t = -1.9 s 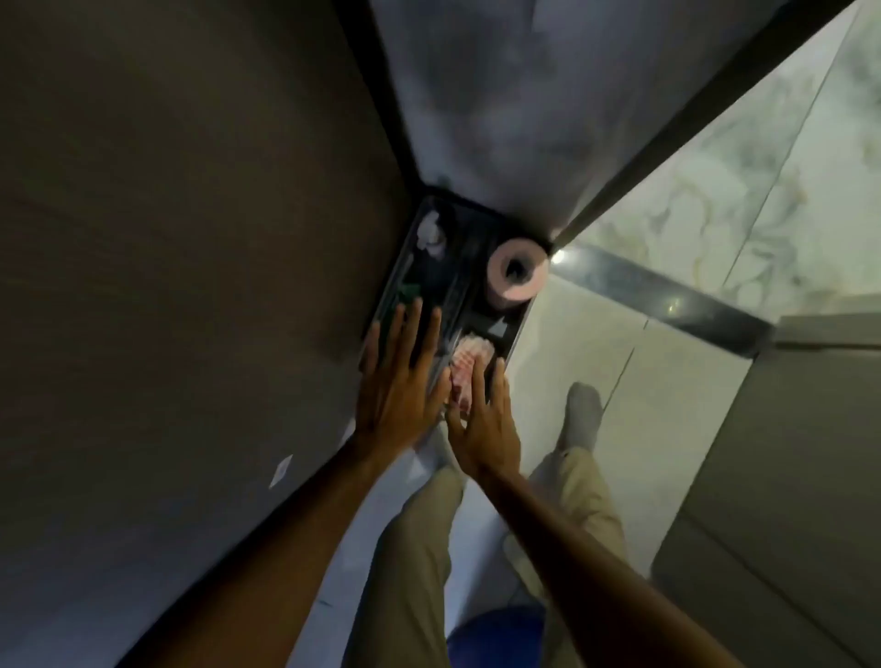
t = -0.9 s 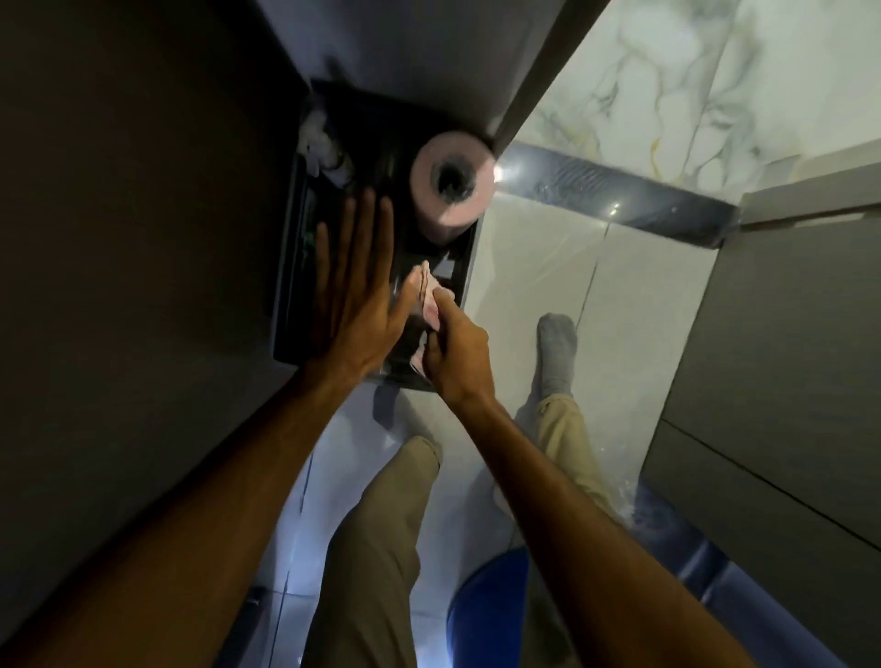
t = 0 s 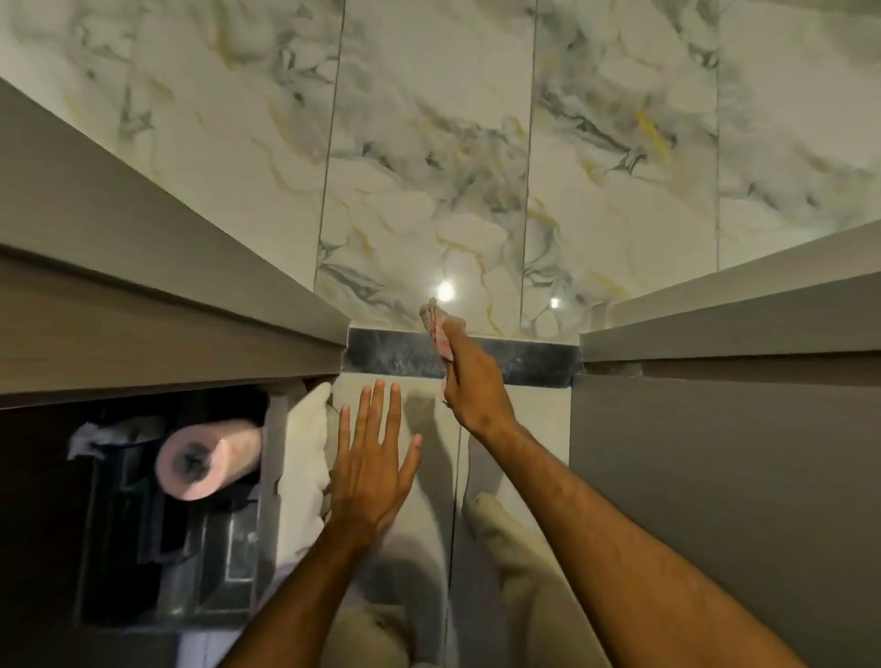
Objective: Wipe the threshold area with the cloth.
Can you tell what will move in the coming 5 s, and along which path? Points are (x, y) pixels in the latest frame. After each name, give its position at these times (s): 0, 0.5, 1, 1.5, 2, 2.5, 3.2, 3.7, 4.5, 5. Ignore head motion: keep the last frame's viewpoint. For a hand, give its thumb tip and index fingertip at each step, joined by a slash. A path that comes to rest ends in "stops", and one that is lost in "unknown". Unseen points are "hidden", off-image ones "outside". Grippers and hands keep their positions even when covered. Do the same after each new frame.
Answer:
pink cloth: (439, 332) (387, 346) (375, 348) (367, 353) (365, 355) (366, 372) (388, 334) (398, 342) (484, 353) (514, 354)
left hand: (416, 434)/(391, 393) (401, 406)/(381, 387) (393, 402)/(377, 381) (389, 402)/(366, 386) (385, 404)/(362, 388) (380, 405)/(354, 392) (382, 404)/(355, 390) (389, 410)/(369, 389) (415, 401)/(399, 377) (425, 400)/(412, 375)
right hand: (444, 368)/(437, 329) (393, 370)/(392, 339) (382, 365)/(374, 344) (369, 374)/(362, 351) (373, 378)/(363, 357) (373, 391)/(357, 372) (378, 354)/(377, 329) (396, 357)/(394, 334) (469, 362)/(482, 341) (492, 354)/(509, 337)

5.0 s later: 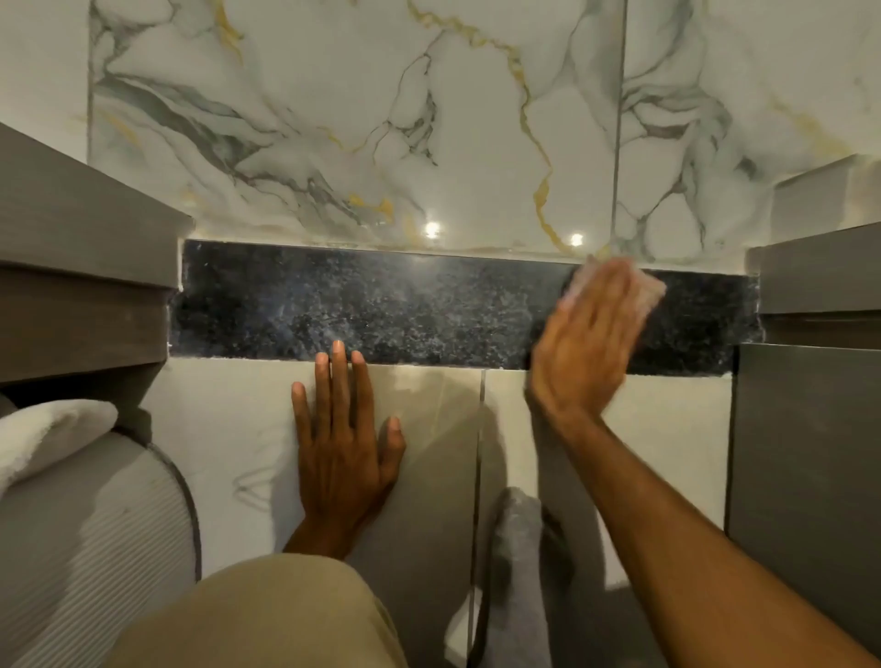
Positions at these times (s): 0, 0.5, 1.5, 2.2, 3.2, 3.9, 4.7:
pink cloth: (614, 293) (615, 267) (652, 367) (494, 246) (270, 246) (298, 302) (255, 313)
left hand: (390, 412)/(354, 353) (456, 390)/(441, 325) (460, 389)/(441, 324) (426, 399)/(395, 341) (291, 460)/(239, 419) (289, 456)/(234, 415) (288, 459)/(228, 418)
right hand: (556, 297)/(597, 250) (594, 294)/(630, 246) (624, 376)/(682, 358) (451, 270)/(481, 219) (223, 284)/(228, 214) (276, 346)/(270, 282) (244, 360)/(238, 294)

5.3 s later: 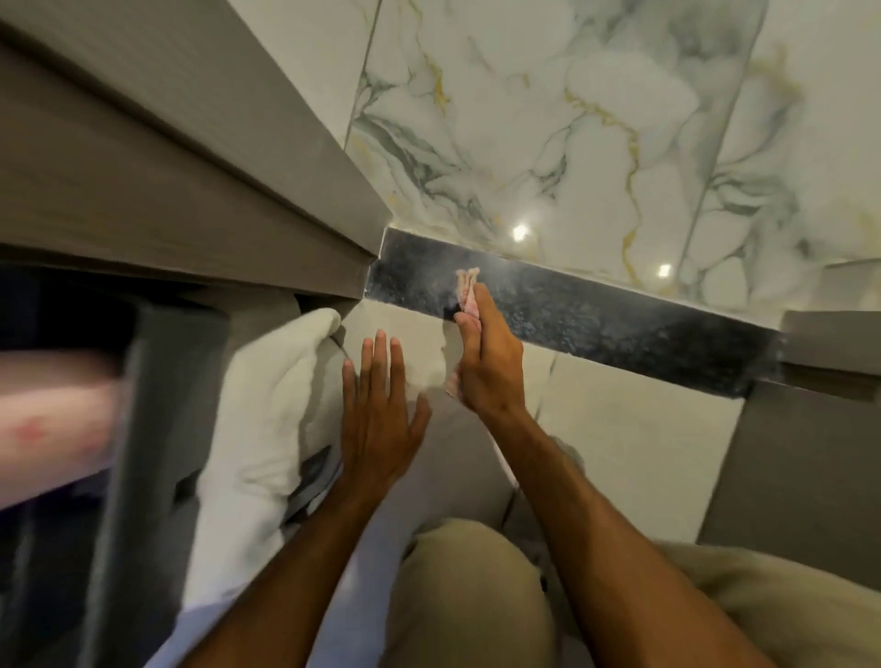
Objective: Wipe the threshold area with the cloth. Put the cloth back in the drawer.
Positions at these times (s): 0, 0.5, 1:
pink cloth: (468, 299) hidden outside

